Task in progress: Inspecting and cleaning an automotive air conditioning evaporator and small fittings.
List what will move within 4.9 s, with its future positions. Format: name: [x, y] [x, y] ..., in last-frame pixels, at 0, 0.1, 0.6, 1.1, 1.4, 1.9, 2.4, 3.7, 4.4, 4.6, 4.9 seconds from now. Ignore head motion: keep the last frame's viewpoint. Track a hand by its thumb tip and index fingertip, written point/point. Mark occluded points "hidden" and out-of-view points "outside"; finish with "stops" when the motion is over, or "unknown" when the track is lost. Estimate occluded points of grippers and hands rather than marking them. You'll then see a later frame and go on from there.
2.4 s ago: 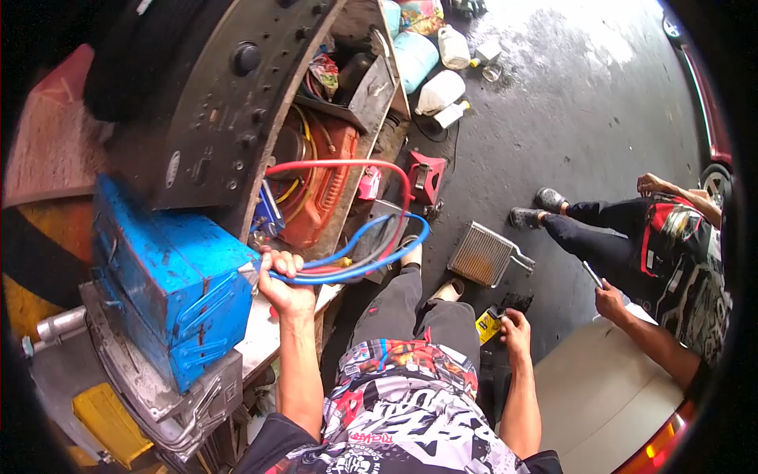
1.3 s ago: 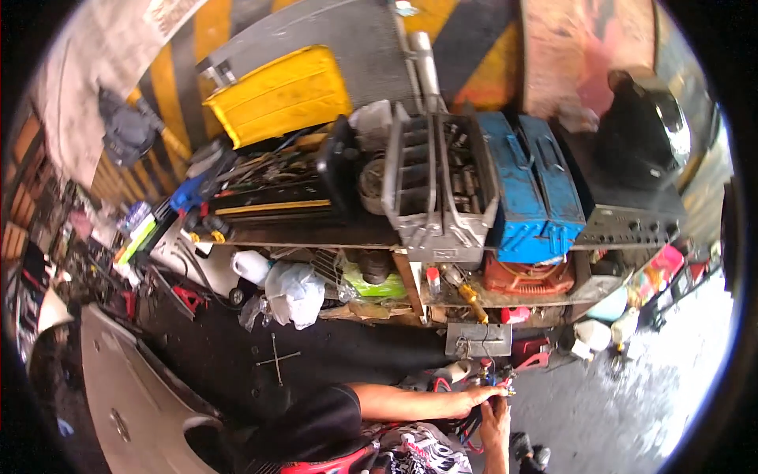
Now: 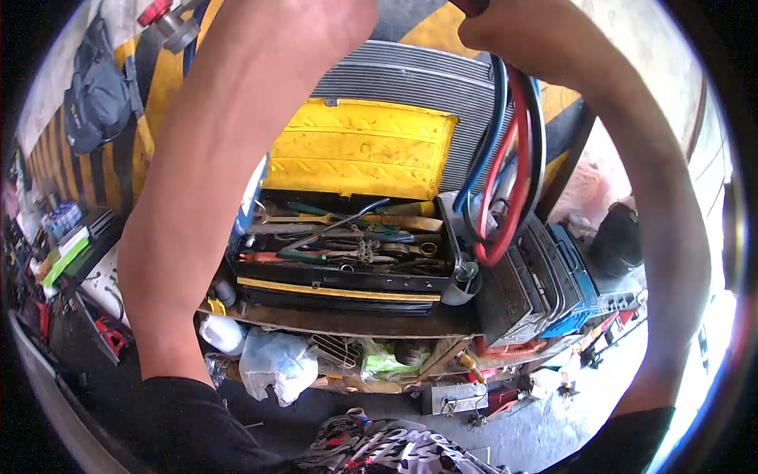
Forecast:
manifold gauge set with red, blue and black hoses: [503, 107] [498, 106] [389, 47] [417, 146] [433, 207] [483, 205] [483, 205] hidden hidden hidden hidden
round rusty tin of fittings: [535, 319] [535, 319] [535, 319] [535, 319] [535, 319] [535, 319] [535, 319] [529, 390] [468, 464] [466, 471] [469, 473]
round brown tin lid with white sticker: [540, 317] [540, 317] [540, 317] [540, 317] [540, 317] [540, 317] [540, 317] [532, 387] [470, 464] [468, 471] [470, 473]
left hand: outside outside [365, 10]/[365, 16] [486, 140]/[487, 138] [473, 197]/[476, 200] [454, 296]/[479, 281] [483, 411]/[483, 407] [527, 378]/[519, 377] [472, 460]/[472, 459] [475, 467]/[473, 466] [480, 469]/[480, 469]
right hand: [479, 30]/outside [482, 31]/[477, 4] [465, 82]/[450, 59] [555, 159]/[546, 141] [531, 213]/[528, 196] [572, 341]/[598, 311] outside [522, 450]/[514, 455] [475, 471]/[470, 473] outside outside

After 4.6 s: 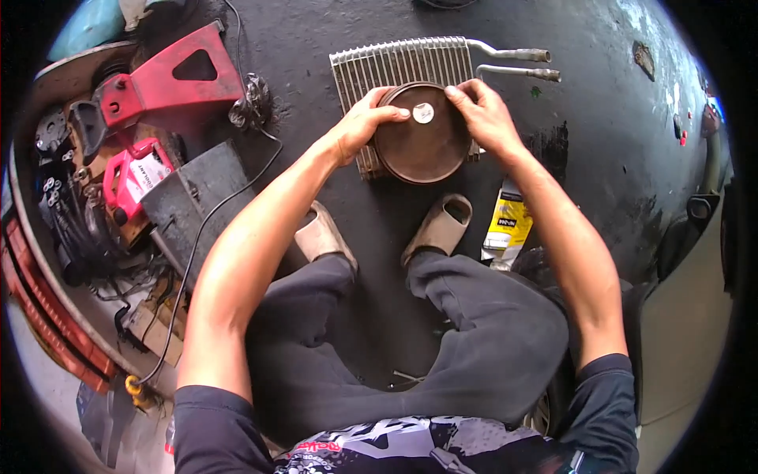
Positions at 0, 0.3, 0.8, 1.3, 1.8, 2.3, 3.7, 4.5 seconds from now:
round rusty tin of fittings: [422, 135] [434, 117] [445, 122] [447, 132] [427, 130] [447, 131] stops
round brown tin lid with white sticker: [422, 133] [435, 115] [454, 126] [454, 136] [447, 140] [468, 168] [463, 197] [463, 197]
metal pipe fitting: hidden hidden hidden hidden hidden hidden [483, 146] [532, 117]
left hand: [408, 111]/[405, 92] [418, 88]/[417, 66] [435, 74]/[444, 76] [432, 71]/[432, 82] [440, 72]/[443, 84] [444, 79]/[444, 87] [344, 155]/[353, 130] [540, 129]/[543, 99]
right hand: [448, 91]/[456, 95] [461, 83]/[469, 88] [454, 64]/[463, 73] [437, 67]/[451, 69] [443, 80]/[453, 78] [484, 113]/[497, 109] [480, 151]/[491, 146] [553, 106]/[532, 105]

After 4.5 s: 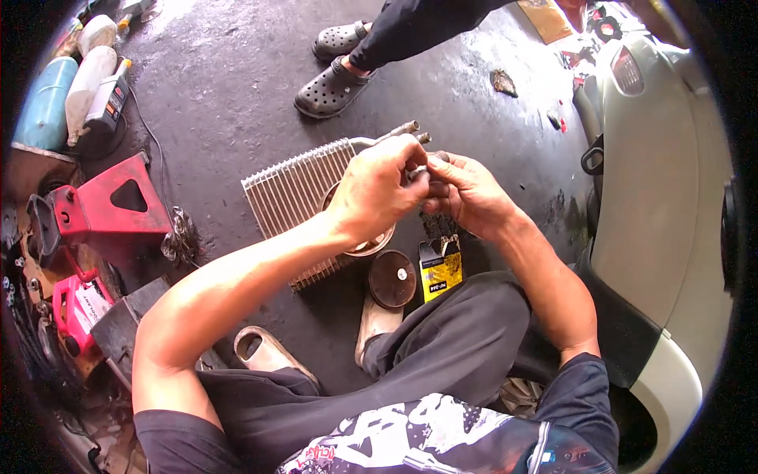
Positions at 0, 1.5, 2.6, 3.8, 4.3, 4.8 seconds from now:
metal pipe fitting: [420, 173] [453, 128] stops
left hand: [429, 178]/[423, 154] [252, 132]/[248, 124] [245, 141]/[242, 133] [241, 147]/[241, 142] stops
right hand: [434, 157]/[418, 166] [450, 139]/[442, 120] stops

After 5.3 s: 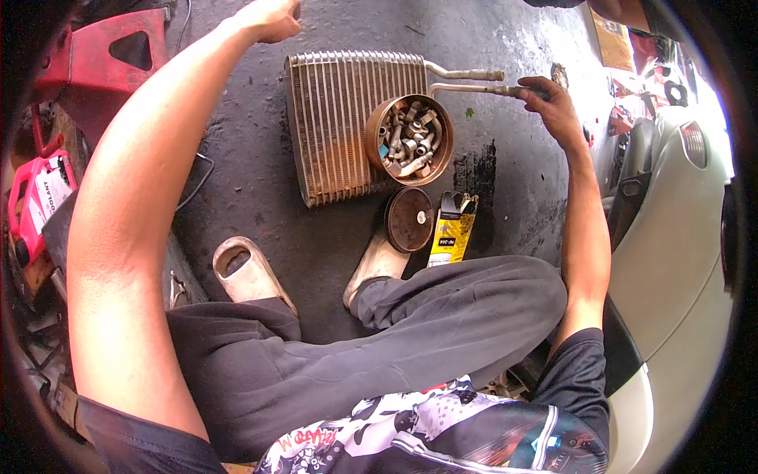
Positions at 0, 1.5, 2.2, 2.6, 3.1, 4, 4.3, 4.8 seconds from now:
metal pipe fitting: [528, 92] [525, 91] [619, 134] [603, 131] [599, 134] [530, 95] stops
left hand: [288, 26]/[289, 22] [292, 24]/[293, 18] [302, 21]/[305, 14] [296, 20]/[298, 9] [296, 18]/[300, 8] [287, 21]/[289, 12] stops
right hand: [520, 93]/[519, 83] [520, 97]/[518, 84] [633, 145]/[618, 113] [620, 135]/[600, 111] [620, 135]/[595, 115] [522, 102]/[520, 85] stops

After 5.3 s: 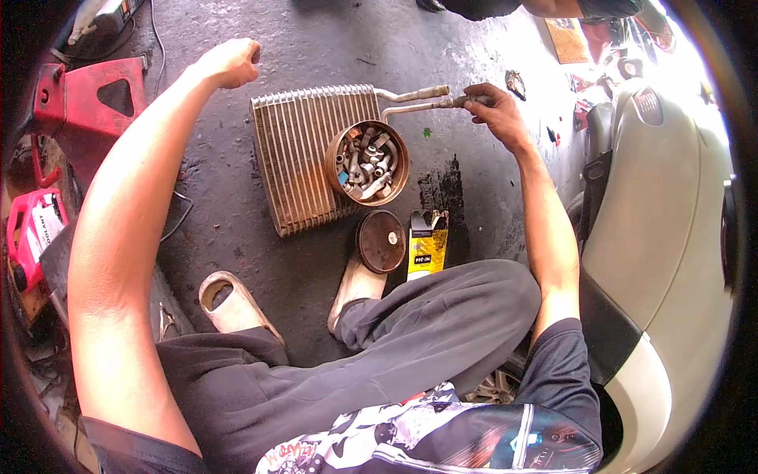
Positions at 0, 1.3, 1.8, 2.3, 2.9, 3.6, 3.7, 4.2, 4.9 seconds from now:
metal pipe fitting: [475, 101] [353, 102] [360, 121] [375, 117] [342, 118] [319, 105] stops
metal pipe fitting with hex nut: hidden hidden [380, 187] [413, 149] [470, 98] [445, 90] stops
left hand: [246, 68]/[250, 59] [352, 113]/[368, 104] [353, 136]/[360, 133] [363, 135]/[368, 114] [337, 130]/[339, 117] [312, 118]/[315, 103] stops
right hand: [466, 104]/[465, 92] [386, 192]/[396, 182] [380, 206]/[389, 191] [419, 155]/[408, 145] [468, 104]/[468, 91] [440, 86]/[449, 92] [439, 83]/[449, 96] [441, 83]/[450, 94] [440, 82]/[446, 84]

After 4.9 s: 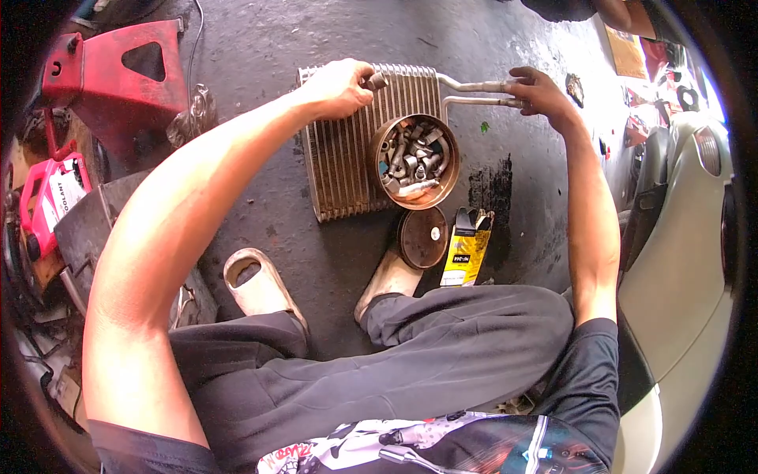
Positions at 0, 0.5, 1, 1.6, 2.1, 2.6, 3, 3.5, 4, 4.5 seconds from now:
metal pipe fitting: [374, 82] [376, 80] [372, 80] [368, 77] [358, 72] [382, 69] [380, 72] [379, 85] [378, 90] [400, 76]
metal pipe fitting with hex nut: [514, 85] [513, 86] [510, 85] [519, 87] [529, 90] [565, 111] [451, 158] [431, 158] hidden hidden
left hand: [369, 92]/[372, 78] [369, 93]/[371, 76] [366, 92]/[368, 74] [365, 93]/[368, 76] [354, 87]/[359, 79] [395, 95]/[387, 88] [391, 95]/[383, 92] [383, 108]/[383, 103] [381, 111]/[389, 103] [403, 100]/[402, 88]
right hand: [508, 77]/[512, 79] [508, 74]/[513, 75] [508, 79]/[514, 72] [519, 86]/[519, 80] [530, 86]/[526, 83] [576, 104]/[569, 96] [456, 160]/[444, 153] [448, 157]/[439, 145] [384, 176]/[391, 155] [439, 139]/[422, 122]

